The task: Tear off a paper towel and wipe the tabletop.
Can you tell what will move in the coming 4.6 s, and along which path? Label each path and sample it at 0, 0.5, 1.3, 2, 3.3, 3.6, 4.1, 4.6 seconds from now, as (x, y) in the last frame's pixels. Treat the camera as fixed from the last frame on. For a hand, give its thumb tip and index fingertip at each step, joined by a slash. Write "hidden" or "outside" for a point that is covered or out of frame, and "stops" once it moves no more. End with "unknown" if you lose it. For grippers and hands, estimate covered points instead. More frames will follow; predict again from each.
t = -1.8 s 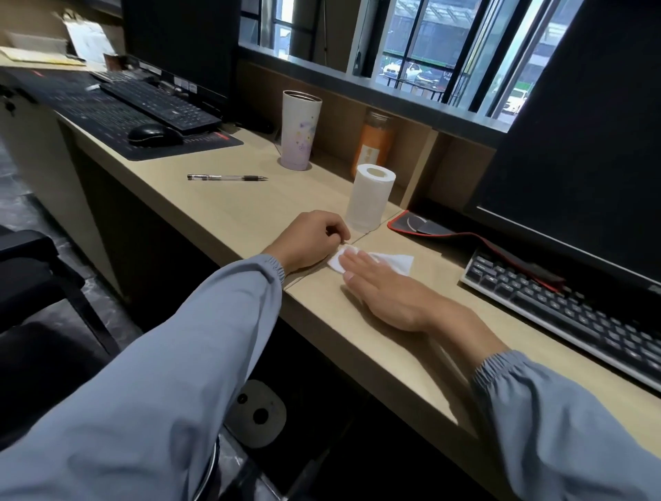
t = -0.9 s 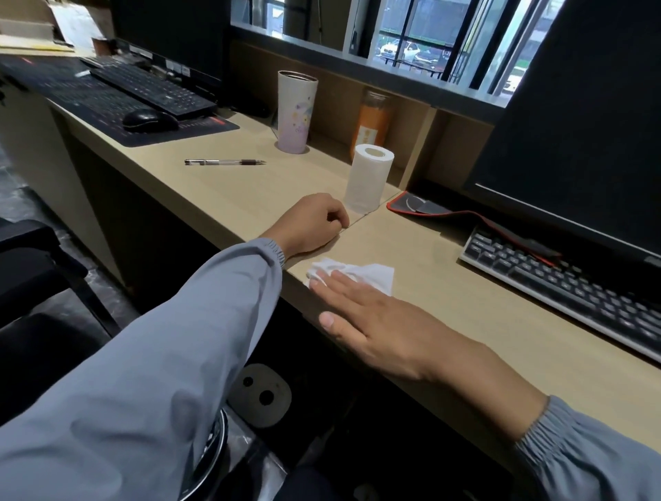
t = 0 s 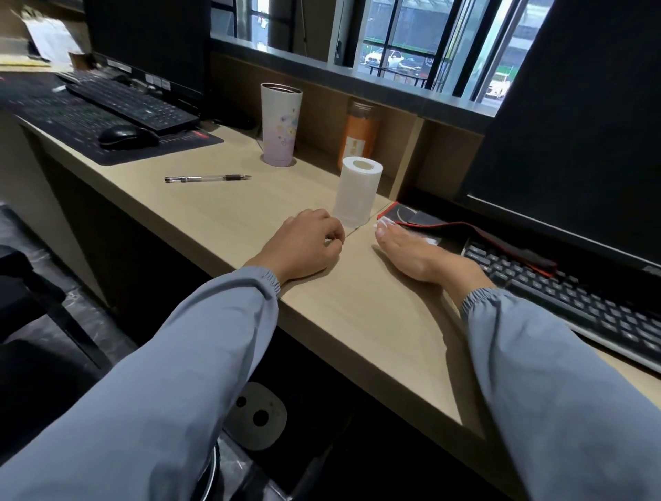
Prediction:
white paper towel sheet: (403, 231) (418, 239) (365, 318) (426, 314) (438, 265) (430, 320) (419, 351) (527, 421)
left hand: (337, 238)/(341, 241) (337, 239)/(340, 243) (340, 240)/(341, 242) (346, 244)/(342, 241) (354, 237)/(341, 240) (357, 243)/(340, 245) (382, 277)/(368, 275) (390, 283)/(368, 280)
right hand: (377, 234)/(380, 222) (394, 239)/(397, 246) (319, 385)/(324, 315) (389, 348)/(387, 302) (371, 265)/(411, 253) (352, 370)/(388, 303) (363, 434)/(384, 339) outside/(483, 398)

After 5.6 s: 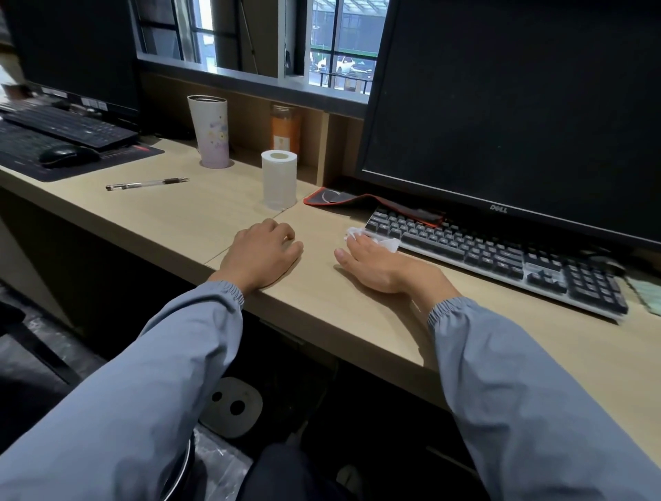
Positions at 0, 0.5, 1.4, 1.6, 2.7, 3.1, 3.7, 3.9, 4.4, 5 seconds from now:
white paper towel sheet: (373, 241) (403, 254) (393, 325) (423, 332) (437, 265) (463, 278) (454, 351) (456, 364) (433, 339) (510, 376)
left hand: (297, 241)/(289, 238) (301, 243)/(290, 243) (356, 249)/(352, 242) (377, 265)/(371, 261) (374, 273)/(371, 265) (380, 273)/(371, 264) (379, 276)/(370, 269) (379, 276)/(370, 268) (383, 278)/(371, 267) (419, 289)/(410, 276)
right hand: (337, 254)/(350, 237) (365, 264)/(373, 247) (375, 375)/(358, 323) (401, 388)/(385, 329) (417, 279)/(412, 256) (438, 297)/(433, 268) (427, 431)/(418, 344) (435, 435)/(421, 363) (439, 375)/(399, 333) (521, 417)/(480, 367)

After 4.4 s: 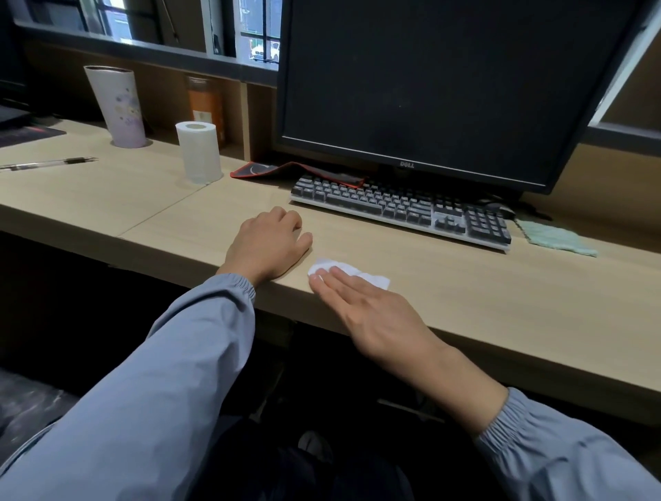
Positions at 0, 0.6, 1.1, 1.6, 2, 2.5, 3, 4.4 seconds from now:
white paper towel sheet: (348, 276) (412, 296) (409, 298) (396, 284) (416, 292) (403, 271) (393, 226) (459, 315)
left hand: (306, 233)/(297, 227) (338, 238)/(332, 230) (368, 254)/(359, 246) (369, 253)/(360, 243) (369, 254)/(360, 245) (369, 253)/(360, 245) (368, 253)/(359, 242) (368, 256)/(358, 248)
right hand: (353, 304)/(320, 278) (422, 327)/(388, 292) (414, 332)/(398, 297) (400, 299)/(387, 267) (444, 328)/(398, 296) (415, 283)/(393, 271) (413, 227)/(412, 237) (463, 335)/(438, 315)

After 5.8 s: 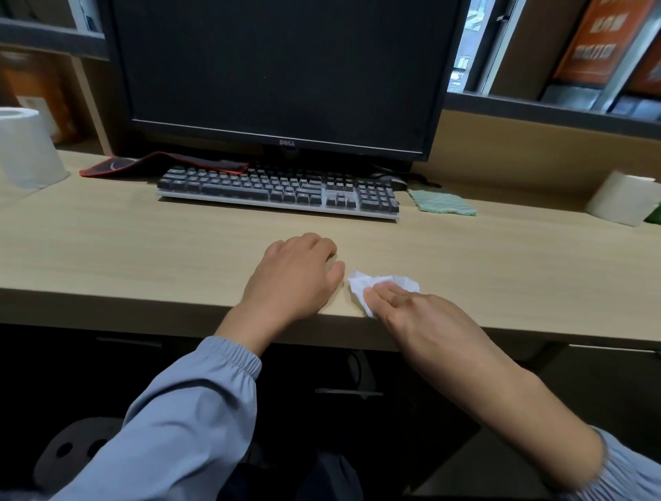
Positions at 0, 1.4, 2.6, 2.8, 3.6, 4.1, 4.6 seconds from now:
white paper towel sheet: (379, 288) (380, 224) (414, 305) (442, 307) (442, 299) (427, 265) (405, 216)
left hand: (338, 258)/(331, 251) (337, 257)/(332, 247) (337, 259)/(332, 252) (338, 259)/(332, 254) (389, 262)/(383, 254) (389, 263)/(383, 254) (389, 263)/(381, 248)
right hand: (393, 309)/(366, 288) (408, 227)/(392, 233) (453, 354)/(402, 314) (497, 360)/(430, 328) (451, 333)/(422, 303) (435, 275)/(410, 264) (422, 221)/(403, 224)

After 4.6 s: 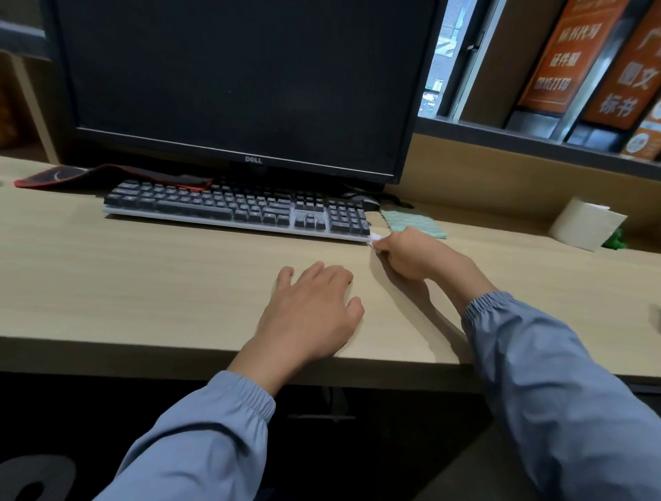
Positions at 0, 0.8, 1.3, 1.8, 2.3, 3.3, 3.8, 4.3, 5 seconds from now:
white paper towel sheet: (376, 240) hidden hidden (403, 296) (426, 349) (410, 261) (411, 239) (434, 241) (480, 322)
left hand: (356, 293)/(350, 275) (357, 291)/(351, 274) (357, 291)/(350, 274) (355, 293)/(348, 278) (355, 292)/(349, 279) (386, 288)/(376, 277) (403, 287)/(391, 278) (403, 289)/(391, 277) (400, 291)/(389, 284)
right hand: (392, 245)/(374, 248) (377, 213)/(374, 215) (388, 232)/(374, 237) (410, 317)/(394, 317) (465, 405)/(413, 341) (424, 257)/(414, 259) (426, 239)/(416, 247) (451, 247)/(427, 247) (498, 343)/(467, 334)

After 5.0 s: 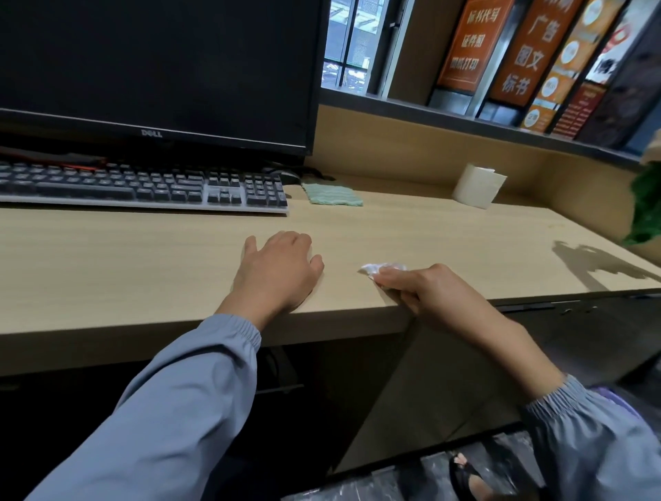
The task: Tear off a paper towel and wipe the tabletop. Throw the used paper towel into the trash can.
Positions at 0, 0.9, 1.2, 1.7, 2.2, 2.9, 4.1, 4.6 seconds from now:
white paper towel sheet: (381, 271) (368, 251) (347, 221) (293, 242) (278, 275) (227, 288) outside outside
left hand: (313, 253)/(306, 249) (272, 256)/(264, 258) (209, 253)/(207, 254) (208, 259)/(207, 256) (203, 261)/(205, 256) (197, 264)/(204, 254) outside outside
right hand: (395, 286)/(373, 283) (356, 261)/(352, 252) (340, 226)/(334, 220) (281, 260)/(276, 244) (259, 303)/(257, 273) (168, 331)/(211, 280) outside outside

